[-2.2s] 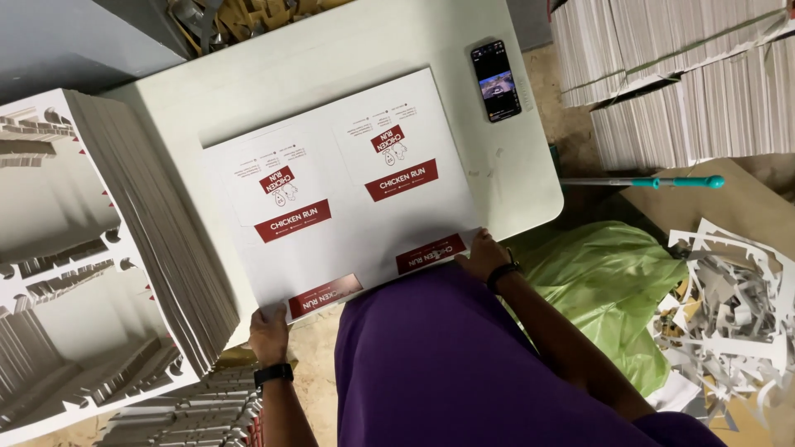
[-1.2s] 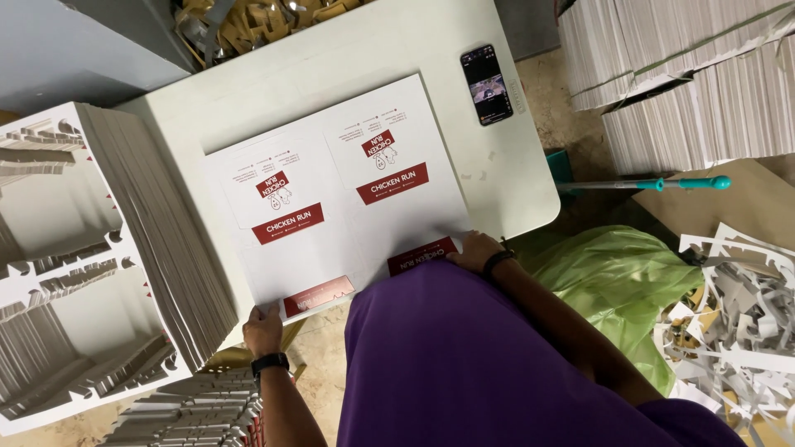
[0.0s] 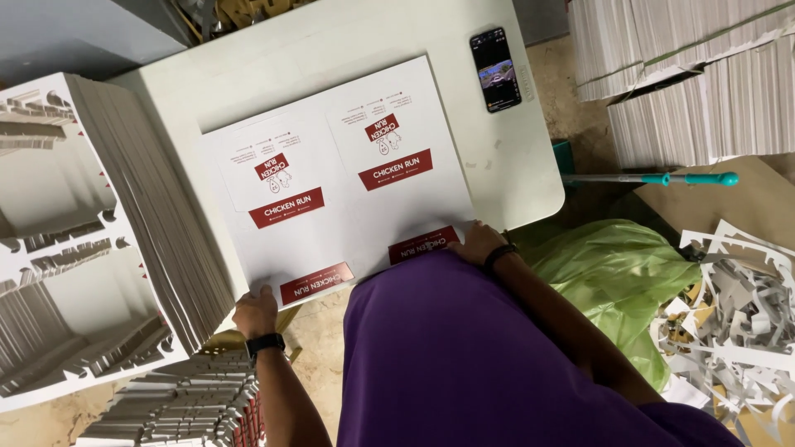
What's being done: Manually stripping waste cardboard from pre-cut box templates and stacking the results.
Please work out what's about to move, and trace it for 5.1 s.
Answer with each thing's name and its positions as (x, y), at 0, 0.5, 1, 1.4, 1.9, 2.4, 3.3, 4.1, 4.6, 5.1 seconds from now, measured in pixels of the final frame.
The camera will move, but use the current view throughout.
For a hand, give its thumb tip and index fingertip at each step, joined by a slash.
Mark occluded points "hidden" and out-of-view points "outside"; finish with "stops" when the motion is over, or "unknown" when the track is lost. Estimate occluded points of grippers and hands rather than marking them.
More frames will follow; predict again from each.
batch of Chicken Run printed cardboard sheets: (338, 184) (339, 181) (339, 183) (341, 186) (341, 186) (337, 187) (344, 211) (334, 211) (347, 207) (343, 202)
left hand: (269, 289)/(256, 295) (276, 285)/(258, 301) (266, 282)/(261, 289) (268, 297)/(276, 292) (306, 286)/(305, 285) (314, 290)/(298, 294) (328, 307)/(331, 308) (505, 250)/(514, 232) (450, 199)/(417, 132) (449, 180)/(415, 130)
right hand: (446, 239)/(478, 226) (445, 240)/(475, 232) (440, 241)/(476, 230) (445, 244)/(478, 237) (454, 240)/(478, 246) (482, 202)/(487, 215) (429, 135)/(442, 148) (420, 151)/(432, 144) (427, 142)/(433, 145) (425, 126)/(437, 133)

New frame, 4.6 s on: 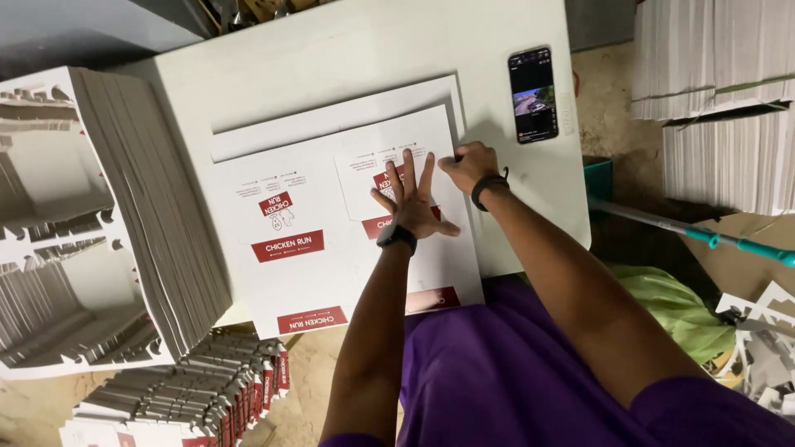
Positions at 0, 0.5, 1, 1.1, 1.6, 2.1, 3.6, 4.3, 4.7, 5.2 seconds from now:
batch of Chicken Run printed cardboard sheets: (348, 226) (343, 221) (340, 218) (339, 221) (338, 222) (340, 223) (330, 233) (346, 226) (329, 225) (321, 226)
left hand: (458, 234)/(433, 156) (461, 213)/(431, 152) (435, 167)/(367, 127) (436, 167)/(362, 128) (434, 164)/(364, 129) (435, 166)/(365, 131) (348, 288)/(333, 291) (346, 180)/(320, 120) (343, 161)/(327, 139) (350, 174)/(333, 155)
right hand: (444, 163)/(451, 166) (443, 149)/(455, 157) (448, 149)/(452, 154) (444, 154)/(455, 153) (444, 151)/(453, 152) (452, 192)/(459, 192) (401, 133)/(396, 94) (417, 212)/(419, 207) (340, 191)/(349, 212) (334, 181)/(344, 198)

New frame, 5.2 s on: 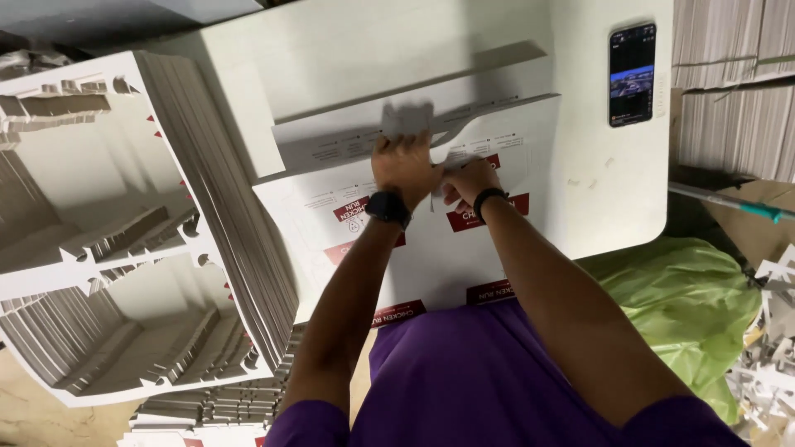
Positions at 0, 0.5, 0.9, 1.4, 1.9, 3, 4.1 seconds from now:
batch of Chicken Run printed cardboard sheets: (416, 221) (421, 218) (431, 221) stops
left hand: (444, 164)/(426, 143) (440, 163)/(429, 134) (424, 153)/(420, 128) (544, 172)/(504, 123) (548, 171)/(495, 127) (546, 175)/(504, 114) (548, 220)/(524, 137)
right hand: (433, 173)/(441, 191) (434, 172)/(445, 193) (494, 122)/(506, 101) (490, 111)/(485, 99) (501, 126)/(497, 117) (537, 124)/(524, 76) (589, 148)/(533, 160)

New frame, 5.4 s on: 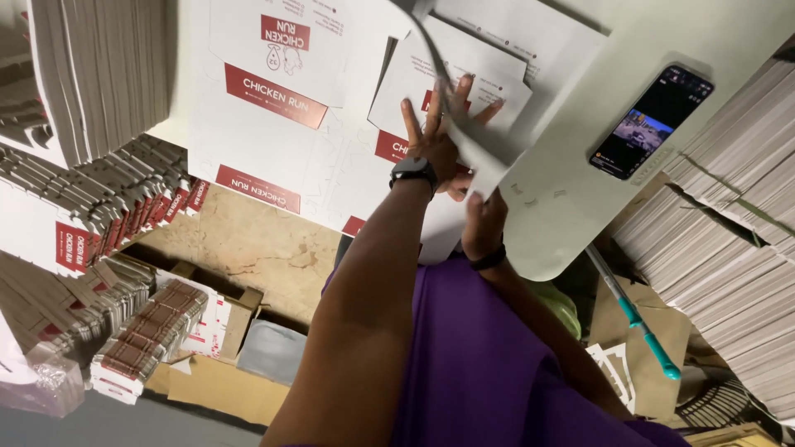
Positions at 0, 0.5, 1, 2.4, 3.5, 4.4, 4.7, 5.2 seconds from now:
batch of Chicken Run printed cardboard sheets: (348, 127) (350, 126) (348, 128) (337, 126) (364, 109) (347, 107) (346, 114) (348, 115)
white cardboard waste strip: (482, 149) (495, 134) (460, 175) (447, 27) (234, 234) hidden hidden hidden
left hand: (463, 200)/(493, 105) (462, 205)/(484, 110) (463, 200)/(492, 102) (405, 46)/(385, 23) (235, 226)/(202, 231) (274, 169)/(262, 168) (335, 232)/(333, 231) (365, 221)/(364, 218)
right hand: (476, 196)/(458, 189) (532, 173)/(512, 199) (482, 233)/(461, 265) (365, 137)/(361, 173) (366, 128)/(373, 148) (361, 177)/(361, 192) (359, 177)/(360, 195) (390, 212)/(392, 198)

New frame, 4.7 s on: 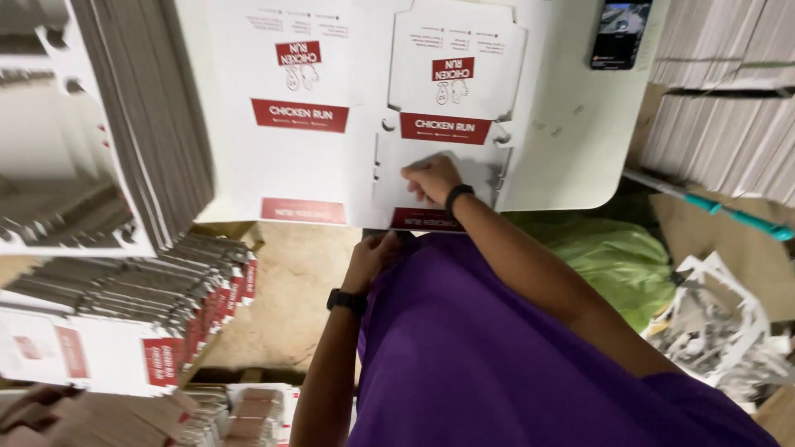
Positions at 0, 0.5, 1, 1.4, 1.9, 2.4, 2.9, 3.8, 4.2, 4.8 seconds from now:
batch of Chicken Run printed cardboard sheets: (371, 122) (373, 123) (379, 123) (379, 125) (377, 122) (374, 126) (374, 123) (374, 123) (379, 122) (388, 123)
left hand: (401, 232)/(396, 239) (421, 216)/(417, 219) (423, 214)/(415, 219) (430, 225)/(424, 226) (434, 232)/(431, 232) (401, 222)/(398, 227) (404, 222)/(405, 239) (398, 228)/(391, 234) (400, 227)/(387, 224) (358, 217)/(365, 220)
right hand: (403, 172)/(410, 189) (442, 195)/(439, 178) (444, 225)/(425, 152) (447, 212)/(426, 147) (443, 217)/(426, 144) (390, 228)/(394, 144) (390, 228)/(392, 140) (388, 217)/(392, 138) (387, 220)/(394, 141) (405, 203)/(424, 216)

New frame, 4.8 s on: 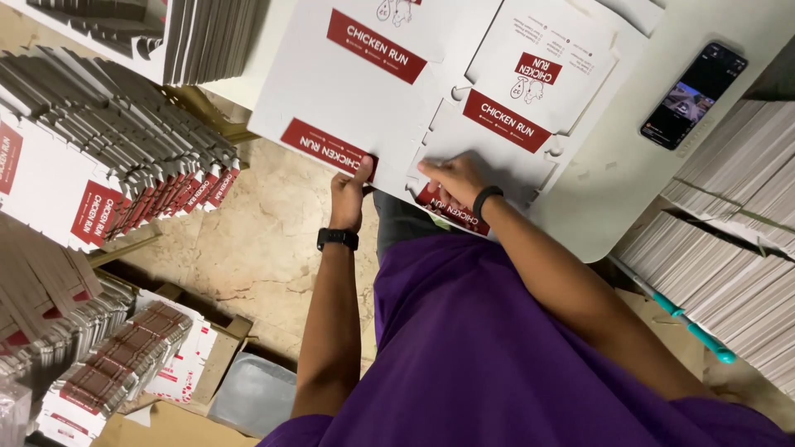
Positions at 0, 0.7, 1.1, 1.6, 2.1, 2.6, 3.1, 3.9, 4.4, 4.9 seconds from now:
left hand: (370, 157)/(373, 165) (385, 178)/(390, 185) (390, 170)/(395, 187) (424, 188)/(412, 208) (396, 175)/(394, 200) (407, 183)/(396, 211) (474, 228)/(532, 167) (474, 219)/(533, 169) (477, 209)/(530, 170) (474, 199)/(532, 168)
right hand: (421, 164)/(431, 188) (411, 172)/(426, 187) (407, 192)/(438, 208) (423, 187)/(441, 198) (418, 185)/(438, 197) (519, 237)/(503, 254) (508, 230)/(477, 232) (490, 235)/(456, 250) (485, 221)/(466, 243) (484, 224)/(467, 244)

